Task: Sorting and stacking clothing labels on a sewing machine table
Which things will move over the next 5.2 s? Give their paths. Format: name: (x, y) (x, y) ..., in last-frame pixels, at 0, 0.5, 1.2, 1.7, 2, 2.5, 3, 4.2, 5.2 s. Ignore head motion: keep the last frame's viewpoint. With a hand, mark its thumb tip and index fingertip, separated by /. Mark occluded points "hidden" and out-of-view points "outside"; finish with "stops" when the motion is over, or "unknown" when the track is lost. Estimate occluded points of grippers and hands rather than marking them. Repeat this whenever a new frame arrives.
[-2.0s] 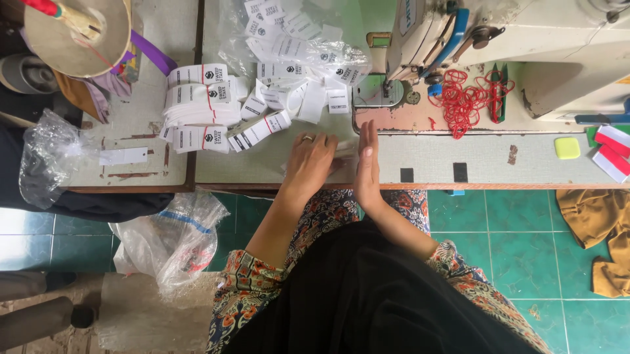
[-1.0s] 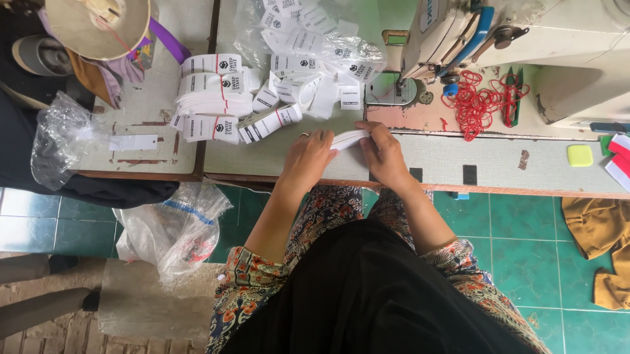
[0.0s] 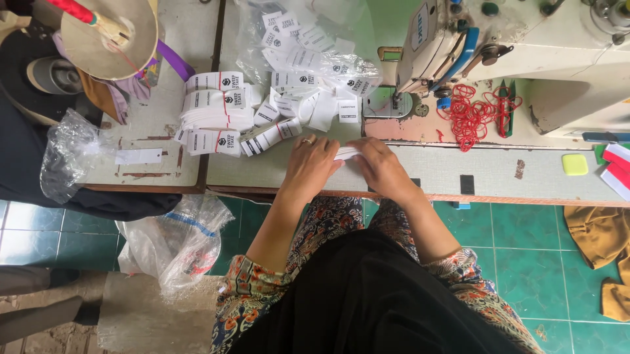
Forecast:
stack of white clothing labels: (338, 153) (341, 152) (351, 147) (353, 161) (347, 161) (353, 175) (349, 170) (342, 139) (301, 114)
red rubber band: hidden hidden hidden hidden hidden (377, 155) (361, 153) (340, 123) (298, 111)
left hand: (339, 162)/(330, 155) (344, 160)/(334, 153) (356, 145)/(350, 145) (351, 149)/(357, 148) (350, 147)/(352, 149) (356, 156)/(363, 161) (357, 163)/(354, 165) (284, 131)/(280, 118) (275, 140)/(246, 129)
right hand: (349, 156)/(349, 152) (351, 159)/(350, 148) (440, 120)/(445, 116) (370, 149)/(365, 149) (363, 148)/(358, 152) (379, 142)/(376, 116) (357, 160)/(354, 147) (335, 139)/(329, 129) (305, 129)/(301, 100)

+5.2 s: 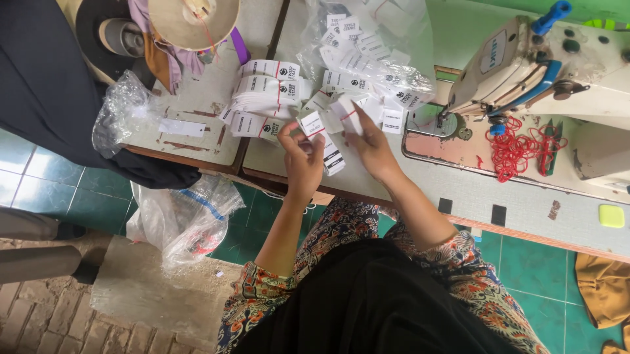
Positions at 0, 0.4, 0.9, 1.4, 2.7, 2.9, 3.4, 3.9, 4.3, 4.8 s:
stack of white clothing labels: (348, 118) (303, 84) (266, 86) stops
banded bundle of white labels: (322, 143) (273, 128) (263, 126) stops
red rubber band: (348, 115) (302, 81) (252, 84) stops
handful of white printed labels: hidden hidden hidden hidden (375, 159) (386, 149) (382, 173) (379, 170) (380, 167) (379, 163)
left hand: (320, 139)/(294, 124) (276, 134)/(259, 126) (271, 131)/(249, 121) (360, 154)/(357, 141) (372, 138)/(384, 130) (368, 139)/(385, 130) (364, 145)/(399, 163) (376, 146)/(395, 152) (389, 149)/(391, 159) (385, 143)/(387, 151)
right hand: (351, 134)/(352, 105) (311, 99)/(306, 70) (265, 111)/(257, 76) (378, 98)/(377, 78) (382, 172)/(388, 142) (412, 156)/(416, 143) (391, 149)/(381, 133) (392, 155)/(400, 139) (386, 161)/(396, 148) (388, 163)/(399, 143)

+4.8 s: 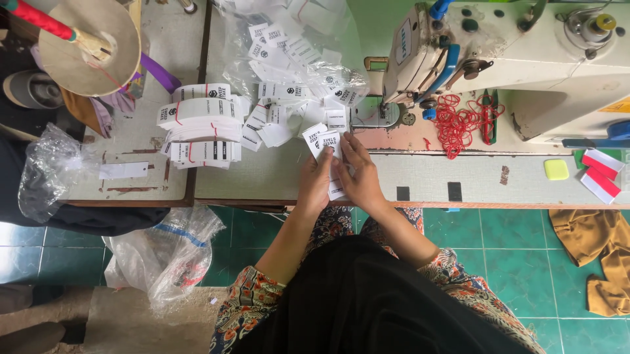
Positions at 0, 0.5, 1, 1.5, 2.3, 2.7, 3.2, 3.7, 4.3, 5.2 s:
white printed clothing label: hidden hidden (344, 157) (346, 156) (346, 159) (348, 161) (374, 155) (376, 156) (376, 156) hidden
white printed clothing label: hidden hidden hidden hidden hidden hidden hidden hidden (331, 165) (372, 160)
left hand: (329, 141)/(333, 149) (332, 140)/(336, 147) (338, 149)/(338, 149) (342, 153)/(337, 144) (344, 153)/(337, 149) (344, 155)/(337, 147) (317, 146)/(324, 136) (322, 142)/(323, 147) (325, 150)/(330, 151) (330, 152)/(339, 148)
right hand: (336, 160)/(342, 138) (338, 163)/(339, 143) (346, 143)/(347, 147) (347, 148)/(347, 138) (339, 149)/(338, 139) (339, 152)/(338, 142) (373, 146)/(379, 129) (327, 163)/(334, 141) (332, 161)/(335, 152) (353, 132)/(361, 110)

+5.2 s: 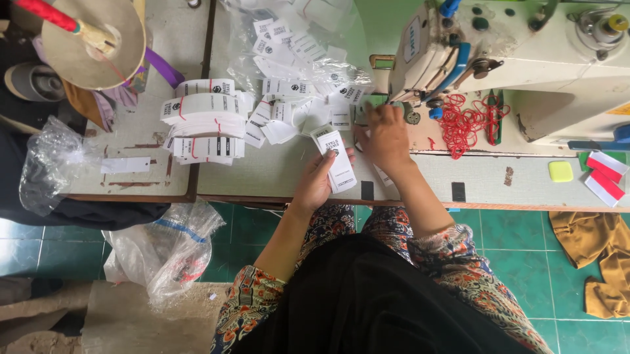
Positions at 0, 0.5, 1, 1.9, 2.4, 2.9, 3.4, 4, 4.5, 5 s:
white printed clothing label: hidden hidden (343, 169) (386, 160) (379, 156) hidden hidden hidden hidden hidden
white printed clothing label: hidden hidden hidden hidden hidden (341, 167) (344, 168) (388, 157) (378, 155) (387, 167)
left hand: (334, 150)/(343, 146) (336, 145)/(342, 148) (344, 158)/(349, 164) (338, 151)/(347, 149) (337, 150)/(347, 148) (340, 155)/(345, 160) (338, 153)/(344, 157) (334, 149)/(339, 145) (340, 150)/(341, 148) (339, 146)/(345, 149)
right hand: (358, 130)/(366, 108) (347, 159)/(349, 145) (347, 155)/(345, 139) (383, 148)/(380, 137) (372, 152)/(378, 127) (347, 152)/(344, 137) (348, 152)/(348, 146) (389, 148)/(390, 139) (360, 143)/(360, 131) (348, 154)/(347, 138)

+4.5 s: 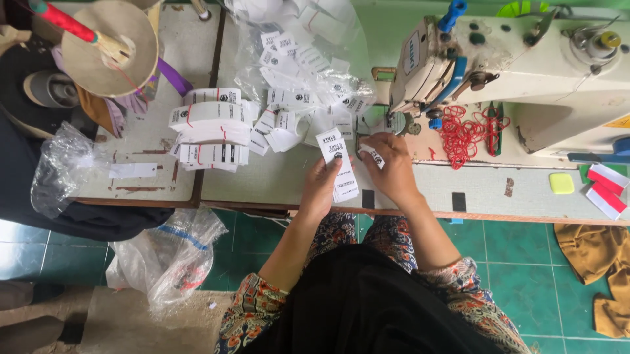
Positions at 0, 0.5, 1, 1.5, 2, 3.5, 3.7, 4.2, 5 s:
handful of white printed labels: (338, 165) (337, 163) (334, 168) (334, 165) (333, 164) (335, 162) (335, 160) (345, 171) (350, 177)
white printed clothing label: (378, 162) (386, 174) (386, 174) hidden hidden hidden hidden hidden hidden
white printed clothing label: hidden (338, 167) (380, 151) (382, 165) stops
left hand: (342, 158)/(343, 156) (342, 154)/(347, 157) (337, 159)/(340, 156) (335, 159)/(341, 152) (333, 157)/(341, 158) (335, 154)/(344, 155) (334, 153)/(343, 153) (341, 164)/(348, 156) (353, 170)/(360, 165)
right hand: (362, 151)/(363, 140) (350, 162)/(349, 146) (386, 141)/(383, 141) (370, 155)/(371, 148) (342, 167)/(344, 150) (341, 168)/(346, 149) (341, 169)/(346, 147) (349, 154)/(352, 136) (360, 148)/(354, 138)

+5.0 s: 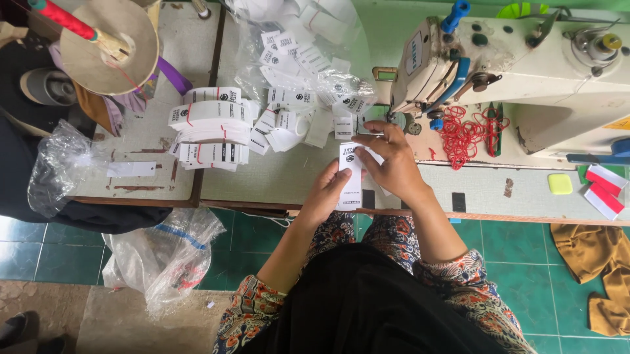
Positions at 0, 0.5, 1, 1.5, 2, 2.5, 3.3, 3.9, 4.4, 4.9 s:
handful of white printed labels: (349, 176) (350, 180) (351, 181) (348, 180) (346, 178) (337, 174) (334, 172) (326, 170) (326, 170) (323, 164)
white printed clothing label: hidden hidden hidden (349, 180) (352, 173) (354, 170) (352, 170) (349, 169) (343, 166) (343, 159)
left hand: (353, 169)/(359, 164) (350, 171)/(356, 159) (351, 175)/(357, 161) (349, 171)/(355, 158) (348, 169)/(357, 169) (346, 163)/(343, 158) (343, 160)/(341, 155) (335, 166)/(332, 159) (339, 159)/(335, 160) (339, 155)/(335, 154)
right hand: (360, 147)/(354, 137) (351, 154)/(344, 148) (345, 156)/(349, 150) (348, 158)/(352, 150) (366, 155)/(362, 154) (356, 162)/(358, 143) (343, 163)/(345, 153) (349, 175)/(354, 155) (388, 166)/(393, 146) (351, 186)/(345, 168)

